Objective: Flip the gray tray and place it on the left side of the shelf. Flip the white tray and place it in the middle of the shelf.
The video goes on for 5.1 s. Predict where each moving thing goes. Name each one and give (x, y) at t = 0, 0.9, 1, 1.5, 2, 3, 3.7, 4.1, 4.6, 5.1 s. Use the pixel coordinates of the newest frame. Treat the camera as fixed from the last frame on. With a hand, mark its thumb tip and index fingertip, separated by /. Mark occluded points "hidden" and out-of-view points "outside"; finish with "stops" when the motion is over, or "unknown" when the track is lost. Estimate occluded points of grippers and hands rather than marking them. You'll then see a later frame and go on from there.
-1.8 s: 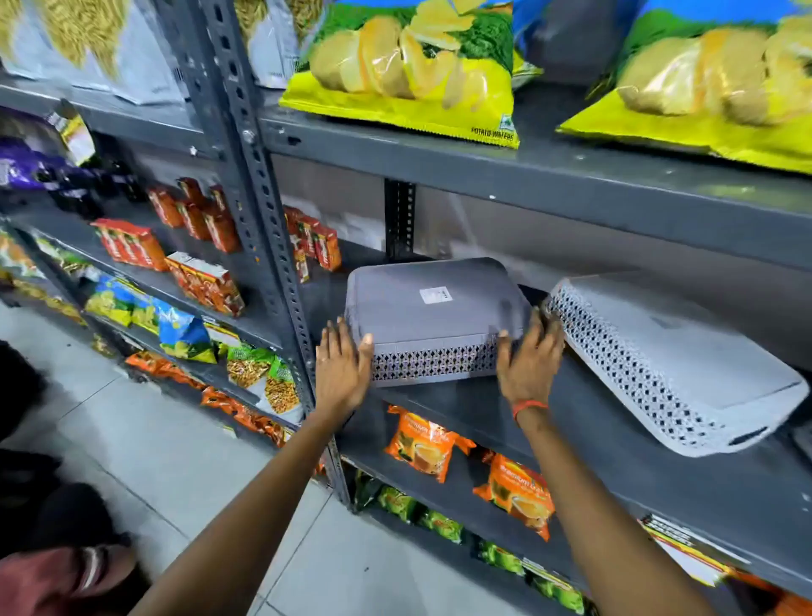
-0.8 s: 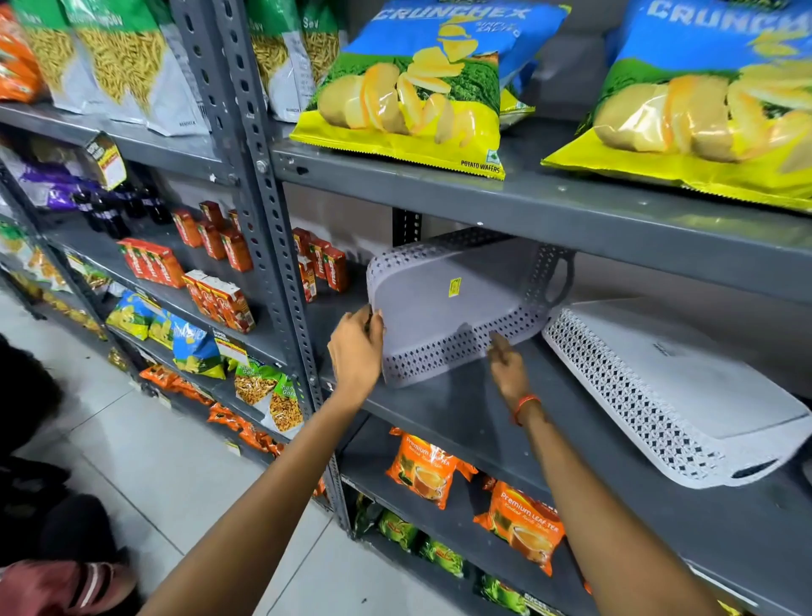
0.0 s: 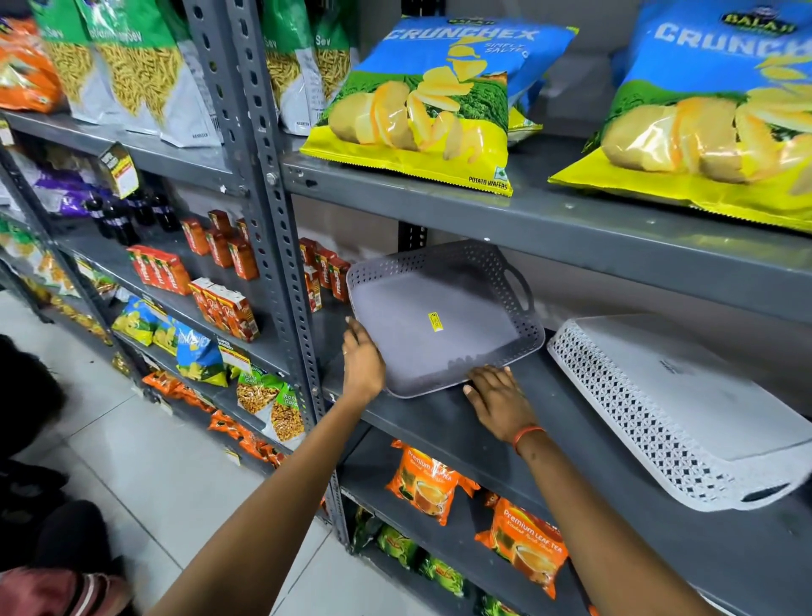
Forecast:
gray perforated plastic tray: (443, 318) (449, 339) (444, 343) (435, 354) (436, 357) (405, 348) stops
white perforated plastic tray: (683, 408) (683, 408) (683, 408) (683, 408) (683, 408) (683, 408) (654, 398) (654, 398) (688, 396) (712, 393)
left hand: (370, 349)/(351, 320) (388, 381)/(411, 362) (376, 380)/(396, 362) (336, 382)/(358, 349) (330, 382)/(353, 345) (609, 423)/(618, 384) (720, 536)/(727, 515) (704, 535)/(720, 515) (708, 506)/(747, 455) (667, 394)/(709, 399)
right hand: (465, 382)/(469, 375) (500, 378)/(498, 375) (492, 388)/(491, 389) (448, 418)/(445, 409) (443, 416)/(440, 410) (747, 466)/(742, 428) outside outside/(799, 504) (809, 516)/(793, 496) (745, 469)/(734, 439)

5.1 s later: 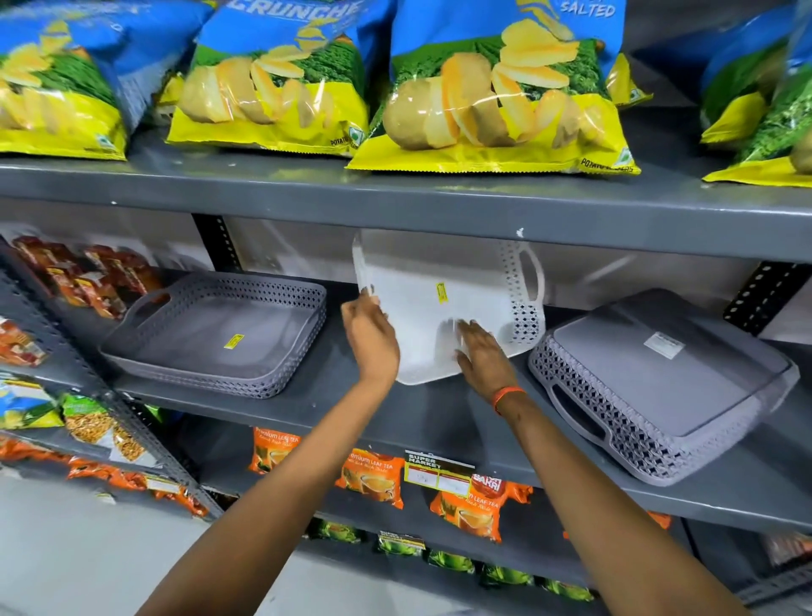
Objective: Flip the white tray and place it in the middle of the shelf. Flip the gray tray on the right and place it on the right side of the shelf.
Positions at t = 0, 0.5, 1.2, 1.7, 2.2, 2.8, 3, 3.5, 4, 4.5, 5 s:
white perforated plastic tray: (447, 302) (430, 331) (410, 345) (408, 354) stops
gray perforated plastic tray: (662, 381) (662, 381) (662, 381) (662, 381) (662, 381) (662, 381) (662, 381) (659, 381) (673, 319) (640, 356) (661, 365)
left hand: (372, 308)/(383, 303) (377, 344)/(347, 322) (338, 390)/(352, 386) (324, 392)/(339, 388) (328, 391)/(339, 385) (457, 362)/(450, 324) (548, 375)/(537, 344) (584, 445)/(578, 433) (616, 358)/(604, 358) (563, 367)/(544, 364) (601, 414)/(592, 426)
right hand: (459, 353)/(459, 333) (456, 356)/(468, 345) (422, 397)/(435, 403) (409, 407)/(419, 412) (410, 409)/(418, 415) (538, 358)/(562, 321) (653, 372)/(676, 338) (738, 417)/(762, 406) (720, 385)/(721, 369) (674, 393)/(666, 402) (664, 411)/(667, 423)

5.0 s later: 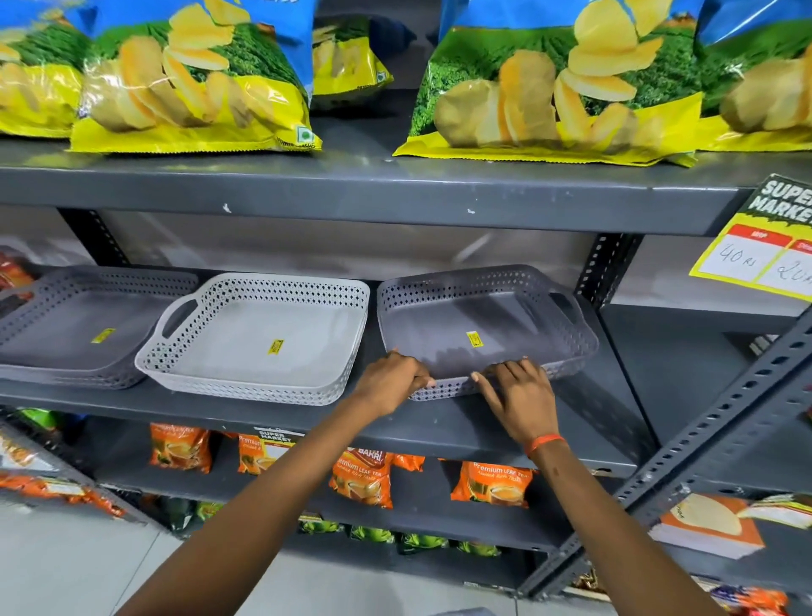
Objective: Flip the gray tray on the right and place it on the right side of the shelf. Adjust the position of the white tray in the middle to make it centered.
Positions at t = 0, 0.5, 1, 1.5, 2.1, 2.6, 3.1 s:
gray perforated plastic tray: (86, 326) (86, 326) (86, 326) (89, 326) (109, 310) (92, 325) (83, 325)
white perforated plastic tray: (259, 338) (259, 338) (259, 338) (262, 334) (270, 320) (262, 340) (258, 342)
gray perforated plastic tray: (483, 330) (473, 349) (458, 347) (463, 348) (460, 336) (464, 358) (464, 361)
left hand: (423, 378)/(418, 390) (386, 393)/(383, 393) (224, 321)/(214, 310) (172, 316)/(172, 331) (183, 300)/(182, 313) (168, 319)/(168, 328) (170, 324)/(161, 335)
right hand: (475, 371)/(491, 383) (443, 396)/(456, 408) (343, 334)/(371, 323) (360, 338)/(371, 333) (365, 324)/(372, 321) (362, 341)/(371, 341) (354, 342)/(372, 342)

